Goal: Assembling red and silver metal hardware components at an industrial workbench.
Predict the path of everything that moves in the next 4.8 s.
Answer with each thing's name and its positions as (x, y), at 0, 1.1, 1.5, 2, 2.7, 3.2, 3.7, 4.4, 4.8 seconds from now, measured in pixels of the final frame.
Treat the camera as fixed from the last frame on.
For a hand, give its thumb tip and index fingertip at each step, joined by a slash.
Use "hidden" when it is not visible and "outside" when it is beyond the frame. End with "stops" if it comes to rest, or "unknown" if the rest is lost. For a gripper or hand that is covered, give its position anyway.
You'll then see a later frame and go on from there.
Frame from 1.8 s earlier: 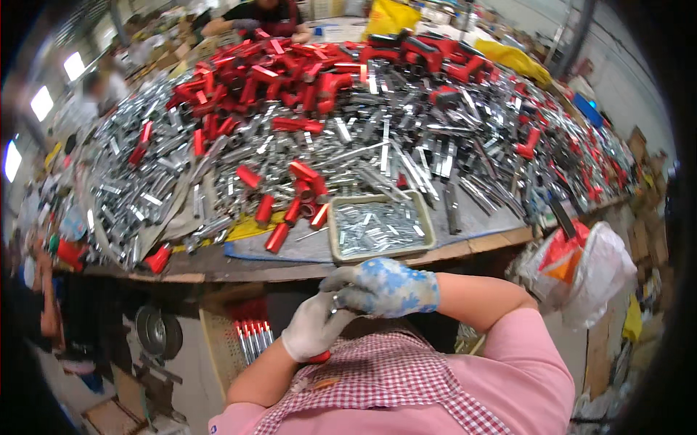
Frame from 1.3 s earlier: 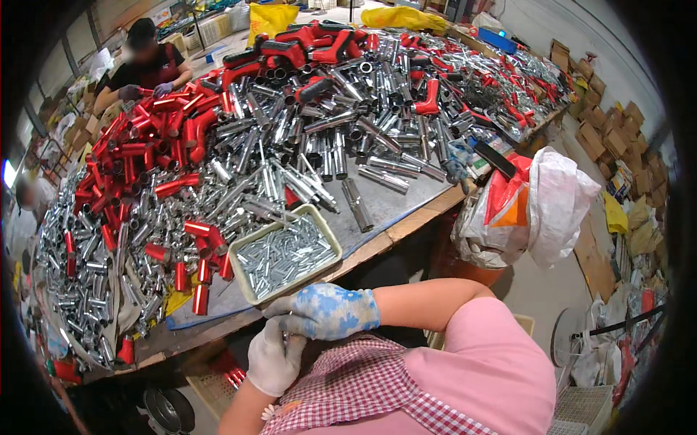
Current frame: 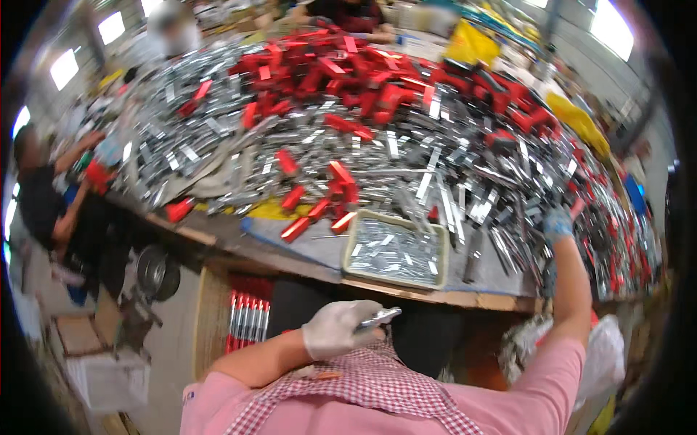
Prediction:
red-handled tool with chrome barrel: (368, 323) (359, 331) (354, 325) (352, 325) (353, 321) (357, 321) (359, 320) (364, 332) (361, 330)
left hand: (382, 338)/(382, 315) (373, 343)/(377, 317) (361, 341)/(359, 316) (359, 339)/(359, 316) (359, 338)/(358, 314) (360, 339)/(359, 314) (360, 339)/(359, 315) (367, 349)/(366, 324) (359, 338)/(360, 318)
right hand: (550, 226)/(549, 221) (379, 335)/(358, 313) (371, 338)/(363, 314) (364, 327)/(368, 296) (381, 331)/(363, 302) (365, 331)/(387, 308) (369, 335)/(358, 293) (372, 339)/(372, 305) (360, 342)/(371, 320)

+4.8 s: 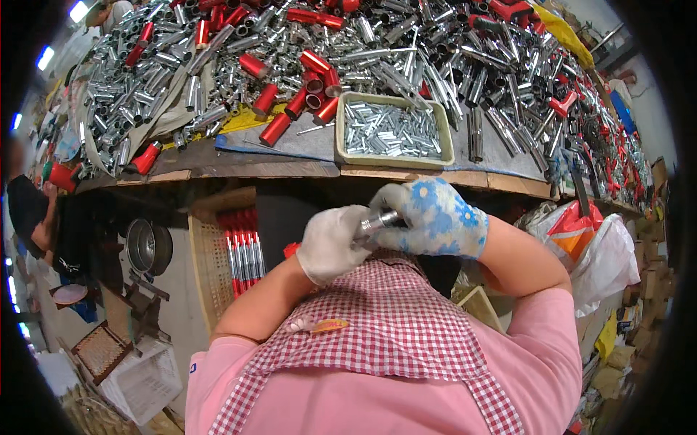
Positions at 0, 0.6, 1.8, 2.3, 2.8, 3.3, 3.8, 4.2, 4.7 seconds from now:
red-handled tool with chrome barrel: (372, 226) (391, 221) (396, 234) (399, 233) (388, 231) (373, 228) (348, 223) (282, 249) (263, 255)
left hand: (371, 237)/(368, 213) (356, 203)/(370, 210) (388, 231)/(395, 234) (393, 227)/(399, 236) (367, 240)/(366, 239) (375, 245)/(372, 244) (261, 191)/(272, 204) (223, 254)/(213, 240) (269, 278)/(264, 280)
right hand: (377, 237)/(382, 210) (438, 230)/(416, 233) (388, 236)/(383, 228) (392, 235)/(389, 229) (355, 235)/(351, 226) (364, 226)/(356, 227) (415, 227)/(382, 222) (312, 229)/(305, 245) (308, 255)/(305, 258)

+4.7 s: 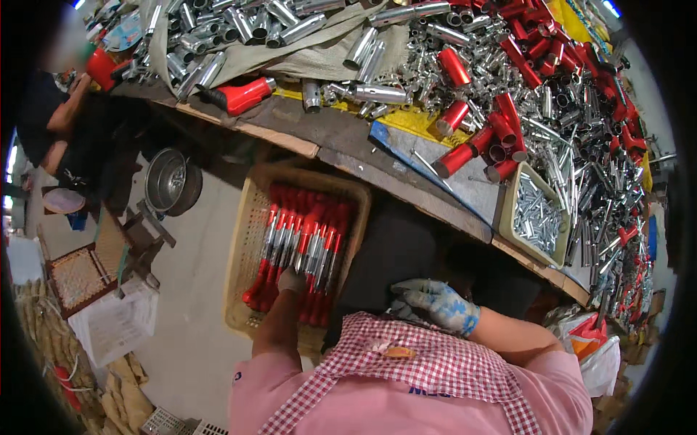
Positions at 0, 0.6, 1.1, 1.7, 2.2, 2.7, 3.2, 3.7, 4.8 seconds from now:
red-handled tool with chrome barrel: (304, 241) (314, 243) (326, 267) (326, 267) (326, 267) hidden hidden hidden hidden
silver inner barrel: (381, 95) (381, 95) (381, 95) (386, 92) (389, 91) (532, 278) (599, 254) (574, 284) (579, 297)
steel piston rod: hidden hidden hidden hidden (600, 205) (527, 286) hidden hidden hidden
left hand: (304, 270)/(295, 269) (317, 266)/(309, 255) (335, 200)/(330, 189) (415, 104)/(403, 87) (379, 99)/(383, 80) (525, 282)/(524, 265) (541, 224)/(544, 202) (547, 248)/(557, 230) (585, 259)/(582, 225)
right hand: (408, 295)/(393, 291) (410, 307)/(399, 297) (534, 261)/(530, 243) (543, 161)/(543, 155) (602, 207)/(593, 196) (514, 294)/(530, 257) (586, 254)/(583, 245) (564, 300)/(570, 279) (564, 315)/(571, 295)

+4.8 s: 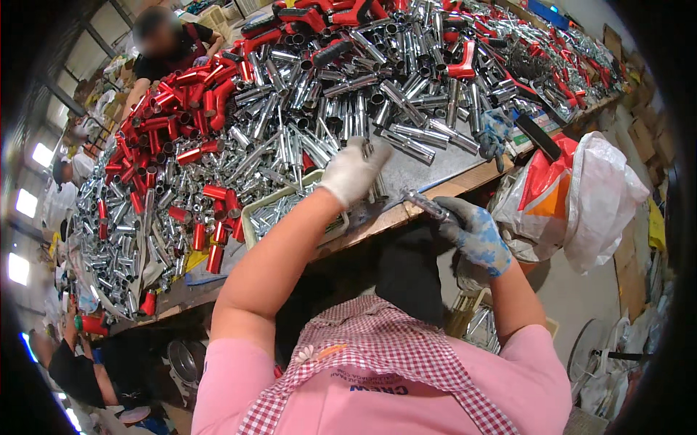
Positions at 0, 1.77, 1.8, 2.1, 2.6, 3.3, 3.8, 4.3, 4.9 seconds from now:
slotted chrome outer tube: (376, 179) (333, 256) (334, 257) (329, 269) (320, 294) (318, 296) (317, 305) (314, 273) (294, 283)
left hand: (399, 170)/(376, 147) (268, 220)/(265, 208) (265, 218)/(263, 206) (303, 275)/(298, 269) (278, 277)/(284, 280) (285, 304)/(275, 300) (293, 320)/(281, 298) (228, 263)/(205, 249) (239, 284)/(233, 269)
right hand: (439, 235)/(434, 207) (344, 277)/(346, 254) (345, 278)/(345, 255) (334, 289)/(335, 266) (324, 309)/(320, 279) (323, 312)/(317, 284) (326, 316)/(303, 283) (333, 303)/(318, 272) (301, 315)/(303, 293)

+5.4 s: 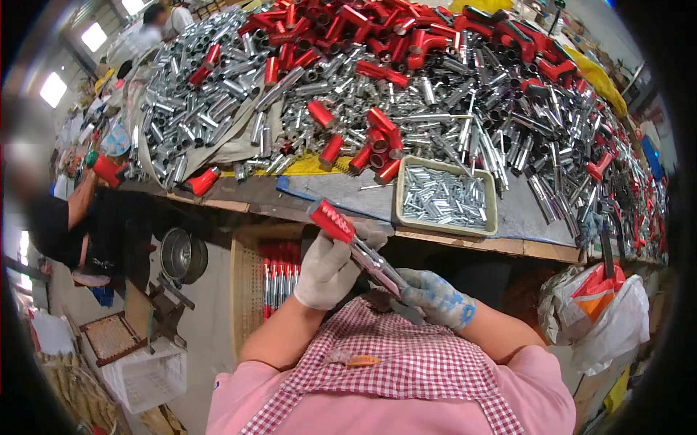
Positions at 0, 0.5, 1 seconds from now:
slotted chrome outer tube: (377, 268) (340, 266) (313, 285)
red cylindrical sleeve: (332, 221) (319, 222) (304, 237)
left hand: (351, 247)/(367, 235) (324, 238)/(345, 233) (299, 246)/(319, 244)
right hand: (398, 295)/(378, 290) (339, 278)/(335, 273) (349, 174)/(353, 159)

